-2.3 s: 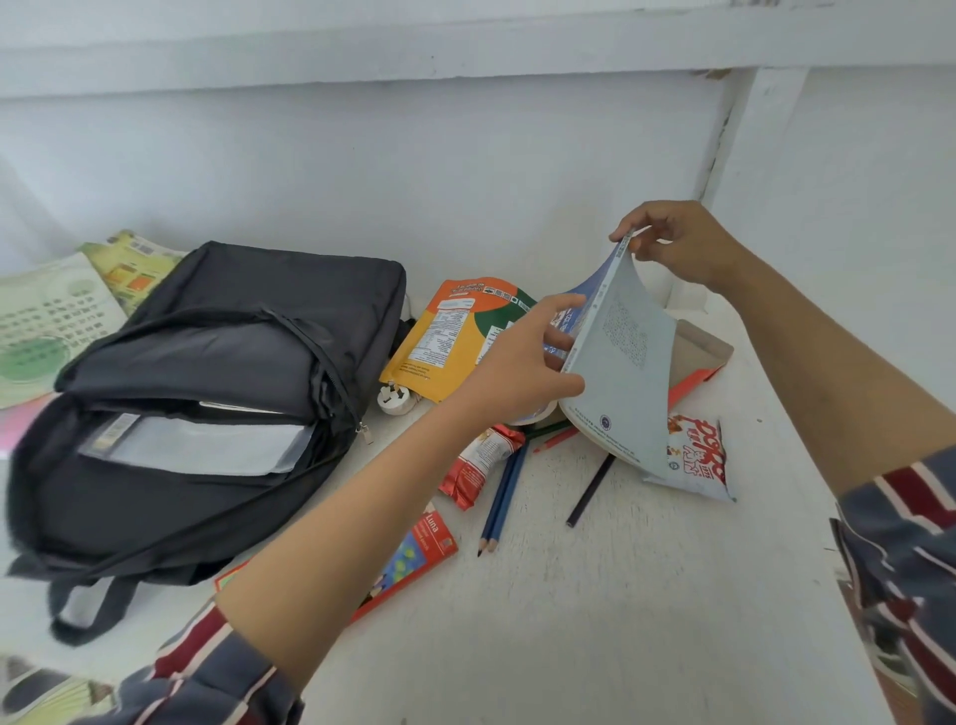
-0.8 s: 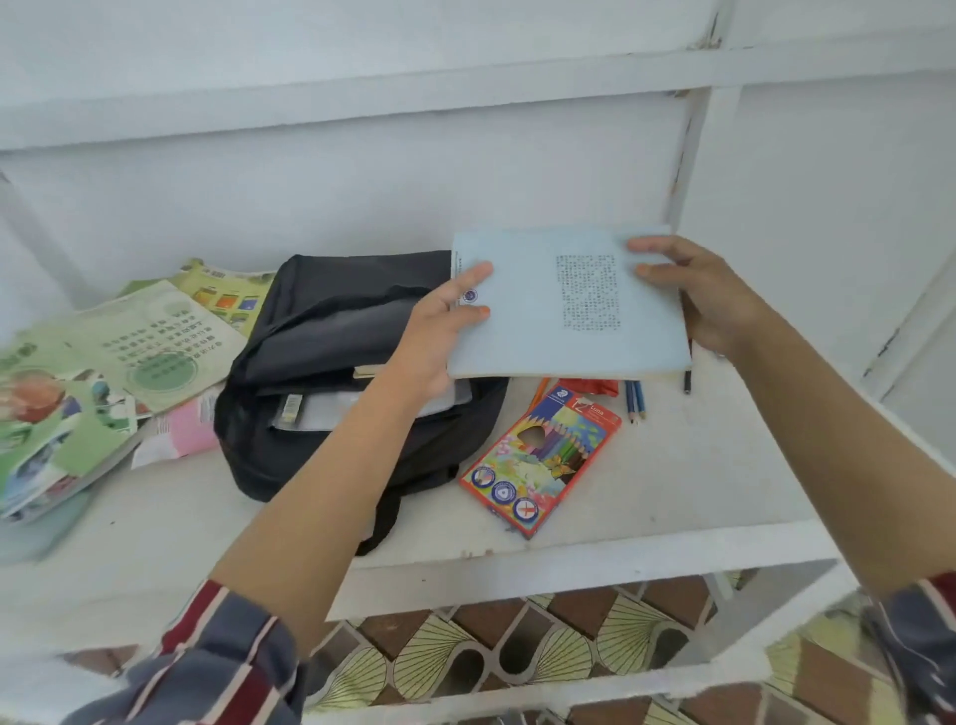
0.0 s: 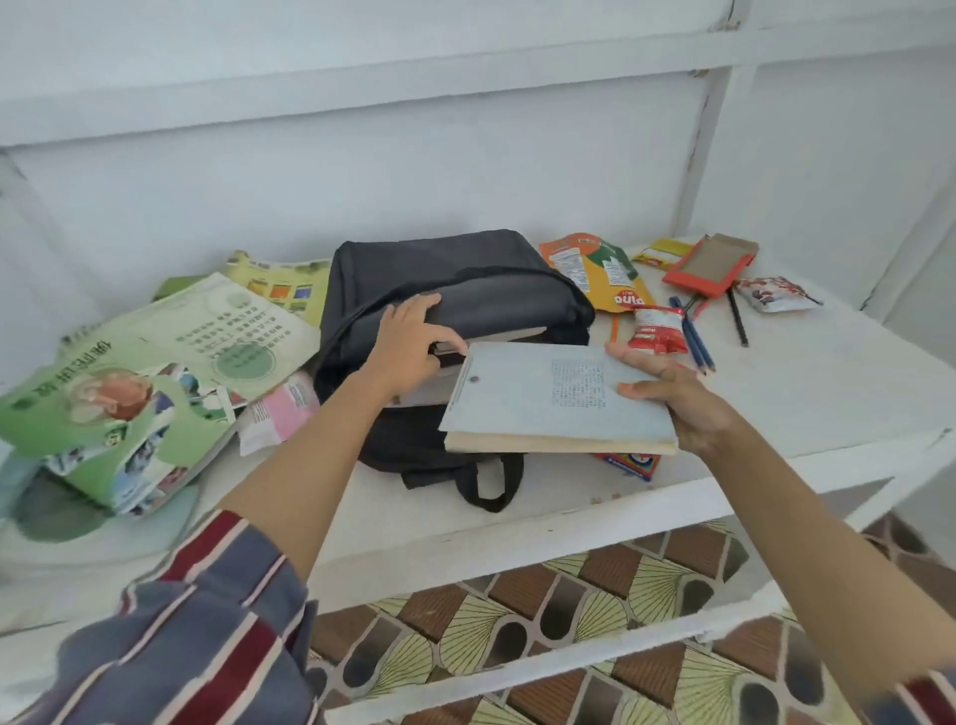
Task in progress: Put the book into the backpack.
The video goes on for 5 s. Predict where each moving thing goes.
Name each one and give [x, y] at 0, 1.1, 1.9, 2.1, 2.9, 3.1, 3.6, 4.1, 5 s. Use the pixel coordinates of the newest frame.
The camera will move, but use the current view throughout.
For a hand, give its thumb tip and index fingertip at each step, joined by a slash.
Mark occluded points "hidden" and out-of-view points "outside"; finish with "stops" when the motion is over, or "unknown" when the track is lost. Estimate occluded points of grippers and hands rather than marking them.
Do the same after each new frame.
pale blue book: [560, 396] [494, 336] [478, 326] [473, 326] [464, 334] [437, 335] [424, 337] stops
green cartoon-cover book: [157, 381] [157, 381] [157, 381] [157, 381] [157, 381] [157, 381] [157, 381] [211, 388] [200, 374]
black backpack: [448, 344] [447, 360] [457, 359] [457, 361] [457, 359] stops
left hand: [428, 354]/[464, 347] [454, 297]/[455, 267] [448, 302]/[452, 272] [448, 300]/[452, 273] [447, 320]/[456, 305] [440, 321]/[450, 307] [191, 281]/[190, 264] [103, 335]/[99, 304] [82, 310]/[75, 260]
right hand: [616, 388]/[601, 349] [478, 363]/[524, 328] [486, 355]/[481, 333] [485, 349]/[481, 327] [485, 351]/[482, 325] [454, 339]/[438, 324] [293, 370]/[289, 332] [239, 401]/[256, 367] [223, 383]/[255, 346]

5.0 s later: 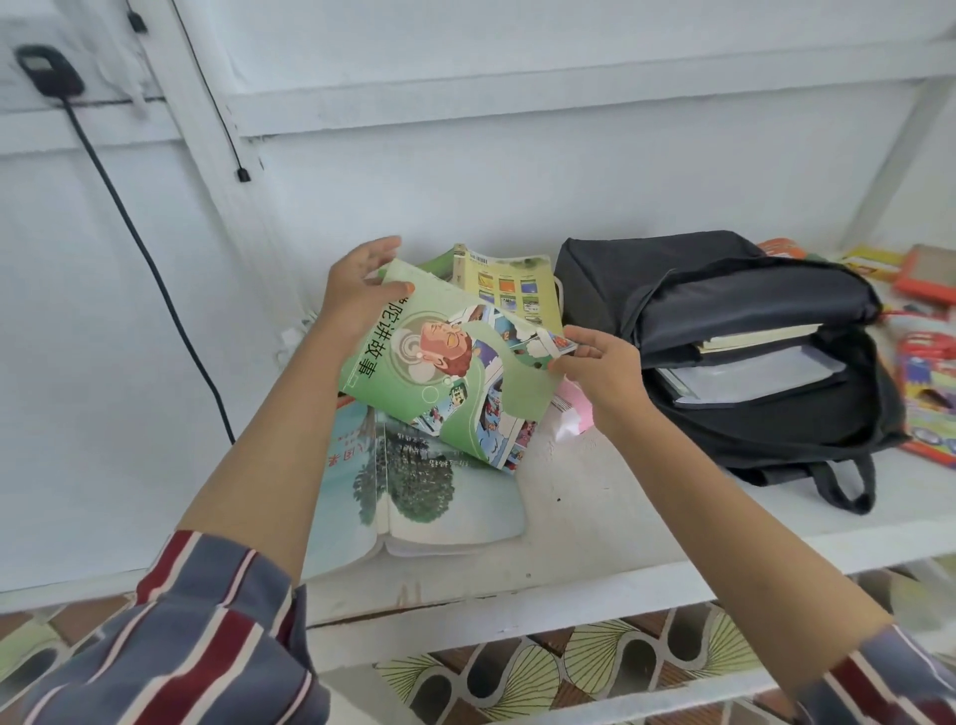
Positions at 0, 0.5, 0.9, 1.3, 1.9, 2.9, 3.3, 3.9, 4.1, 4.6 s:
green cartoon-cover book: [456, 363] [533, 307] [694, 342] [841, 399] [944, 397] [798, 332] [780, 326] [741, 321] [750, 322] [789, 334]
black backpack: [732, 356] [732, 356] [732, 356] [732, 356] [726, 336] [742, 353] [748, 352] [759, 348] [762, 348] [624, 314]
left hand: [408, 292]/[401, 242] [447, 247]/[436, 193] [594, 261]/[624, 248] [730, 308]/[744, 295] [711, 322]/[754, 316] [722, 296]/[757, 274] [736, 292]/[763, 267] [737, 293]/[764, 270] [734, 306]/[761, 283] [762, 333]/[773, 308]
right hand: [550, 370]/[563, 335] [630, 293]/[628, 279] [806, 289]/[804, 277] [948, 403]/[927, 367] outside [813, 360]/[841, 322] [789, 360]/[782, 334] [755, 332]/[750, 310] [768, 340]/[759, 318] [820, 328]/[808, 310]

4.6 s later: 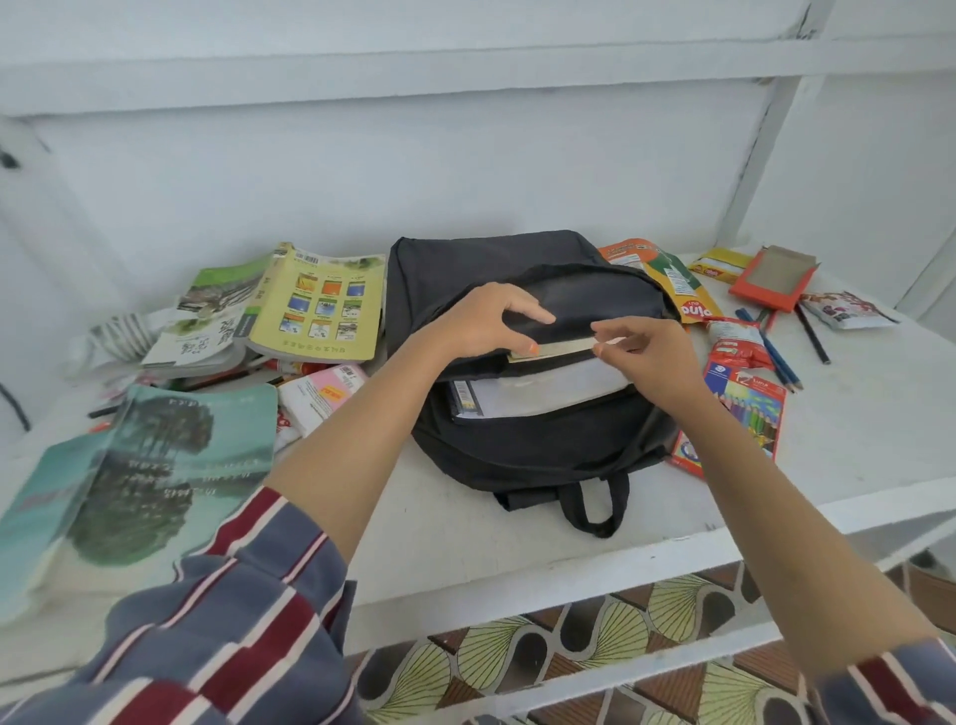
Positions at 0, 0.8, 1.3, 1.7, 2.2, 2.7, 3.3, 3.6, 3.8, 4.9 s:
teal book with tree cover: [142, 486] [142, 486] [144, 507] [148, 499] [145, 498] [94, 466] [71, 345] [237, 350] [344, 367] [642, 396]
black backpack: [538, 366] [538, 366] [538, 366] [538, 366] [538, 366] [538, 366] [538, 366] [538, 366] [538, 366] [516, 370]
left hand: [536, 347]/[552, 320] [166, 437]/[162, 395] [85, 534]/[17, 480] [95, 564]/[40, 497] [37, 566]/[4, 486] outside outside [114, 376]/[107, 313] [241, 360]/[250, 303] [508, 290]/[551, 281]
right hand: [595, 341]/[588, 323] [245, 413]/[216, 369] [118, 419]/[91, 379] [151, 422]/[110, 395] [145, 408]/[113, 389] [118, 353]/[86, 328] [163, 233]/[160, 222] [304, 264]/[286, 251] [411, 357]/[391, 316] [712, 405]/[722, 367]

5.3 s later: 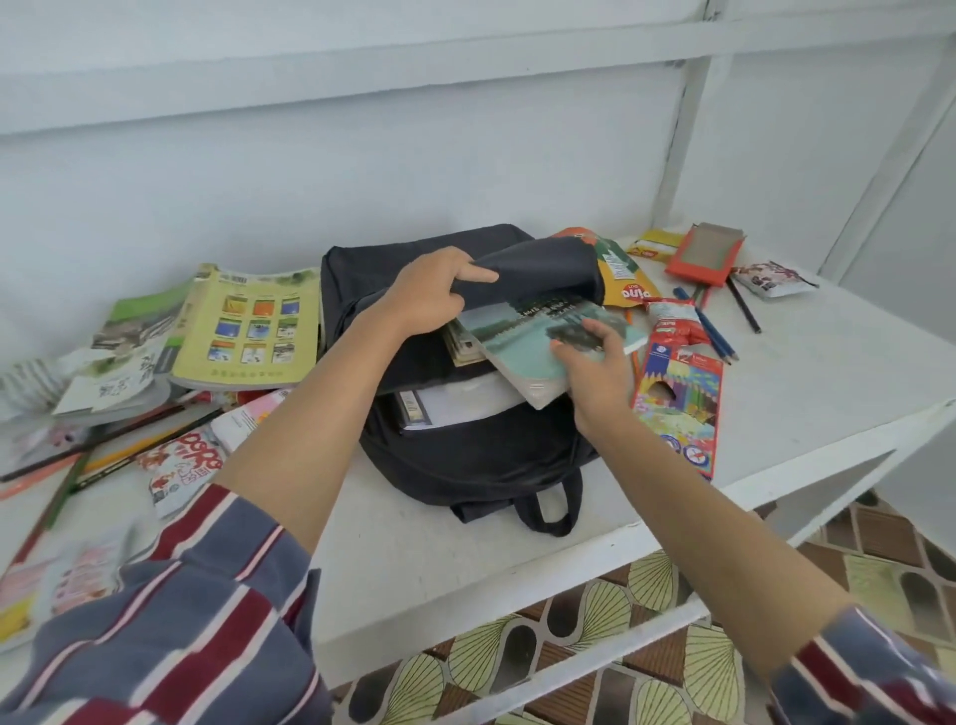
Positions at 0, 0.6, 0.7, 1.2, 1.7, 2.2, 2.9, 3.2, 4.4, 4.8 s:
teal book with tree cover: [545, 341] [527, 341] [518, 334] [498, 330] [487, 328] [487, 330] [464, 353] stops
thick yellow and green book: [209, 332] [209, 332] [209, 332] [209, 332] [209, 332] [209, 332] [209, 332] [209, 332] [235, 332] [231, 322]
black backpack: [463, 374] [469, 376] [472, 375] [477, 378] [479, 380] [480, 379] [438, 382] stops
left hand: [448, 291]/[494, 271] [475, 302]/[491, 271] [476, 303]/[492, 272] [474, 304]/[490, 274] [474, 304]/[490, 274] [472, 306]/[488, 276] [408, 287]/[414, 265] [238, 318]/[230, 298] [185, 381]/[167, 369] [178, 378]/[161, 359]
right hand: [550, 346]/[574, 323] [515, 382]/[501, 343] [501, 368]/[492, 330] [509, 339]/[499, 315] [504, 334]/[496, 313] [507, 341]/[495, 319] [472, 299]/[454, 277] [299, 280]/[277, 256] [191, 268]/[182, 256] [183, 242]/[165, 227]

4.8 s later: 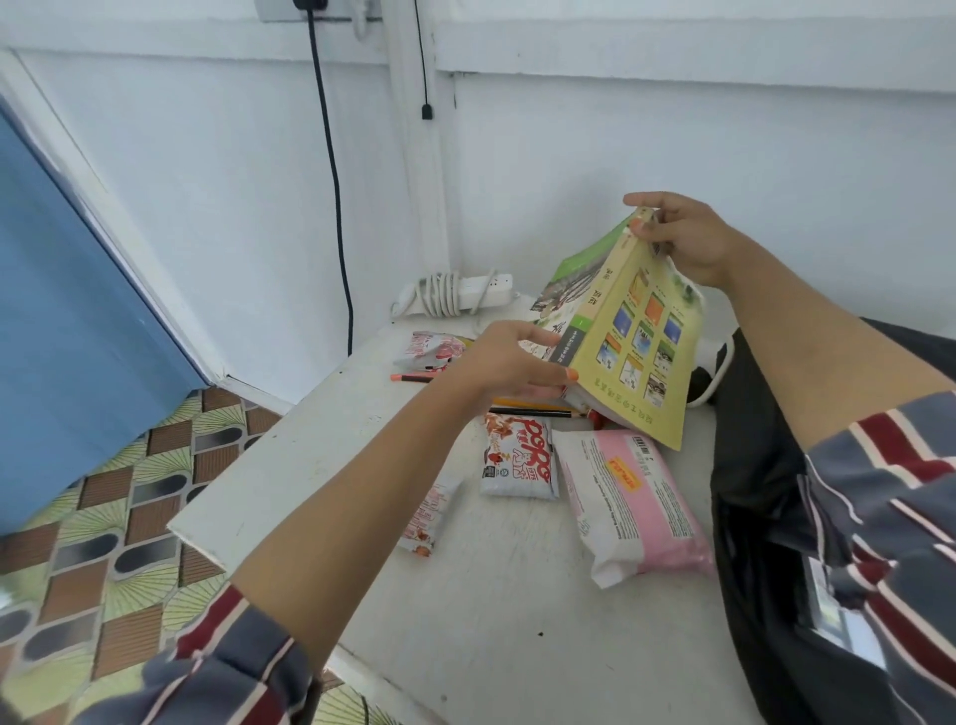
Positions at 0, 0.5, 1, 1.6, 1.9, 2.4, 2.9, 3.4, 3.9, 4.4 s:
thick yellow and green book: [624, 329] [639, 319] [650, 282] [737, 278] [804, 374] [936, 456] outside outside outside outside
black backpack: [784, 516] [784, 516] [784, 516] [784, 516] [784, 516] [784, 516] [784, 516] [784, 516] [885, 494] [893, 527]
left hand: [573, 383]/[562, 348] [597, 385]/[582, 350] [610, 372]/[591, 325] [592, 243]/[589, 219] [628, 237]/[666, 235] [751, 354]/[794, 298] [866, 562]/[944, 505] outside [950, 540]/outside outside
right hand: [633, 229]/[622, 205] [650, 208]/[640, 180] [687, 148]/[675, 134] [897, 72]/[898, 96] outside outside outside outside outside outside

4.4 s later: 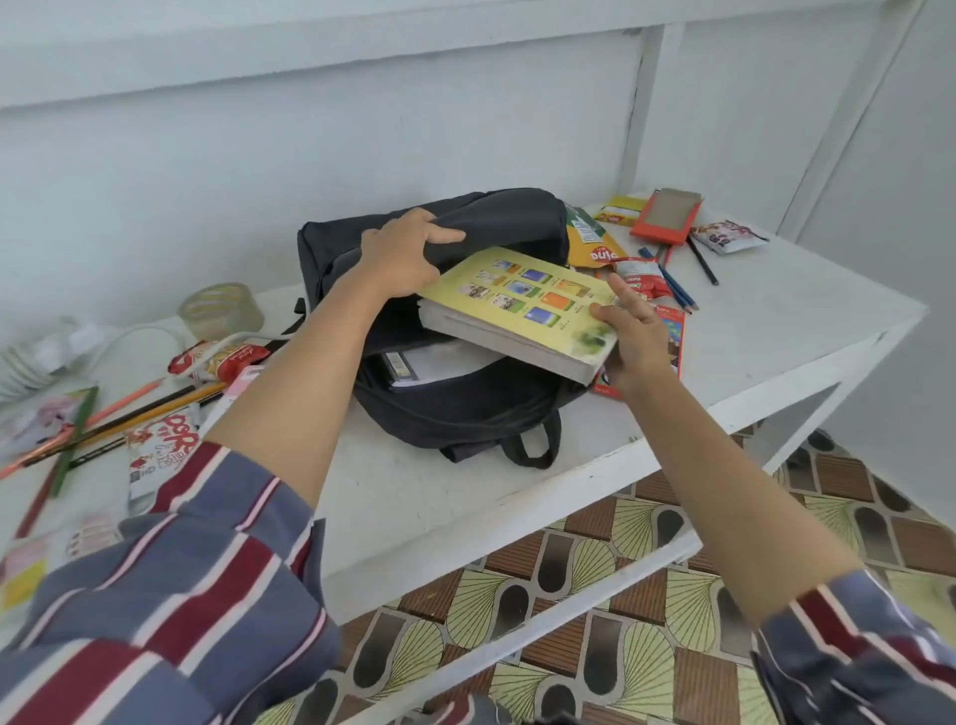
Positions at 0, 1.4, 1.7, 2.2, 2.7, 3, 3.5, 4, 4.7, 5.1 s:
thick yellow and green book: [520, 306] [481, 279] [476, 281] [472, 286] [468, 287] [465, 287] [467, 289] [465, 290] [475, 302] [475, 302]
left hand: [428, 266]/[459, 224] [435, 271]/[462, 237] [449, 280]/[463, 241] [459, 277]/[465, 242] [459, 278]/[463, 243] [459, 279]/[463, 244] [460, 282]/[463, 246] [460, 282]/[463, 248] [453, 312]/[460, 293] [353, 264]/[339, 235]
right hand: [584, 314]/[601, 277] [491, 304]/[496, 276] [484, 302]/[481, 285] [476, 287]/[474, 273] [473, 282]/[472, 267] [474, 281]/[472, 266] [488, 281]/[473, 269] [484, 280]/[476, 266] [514, 294]/[502, 291] [386, 256]/[369, 218]

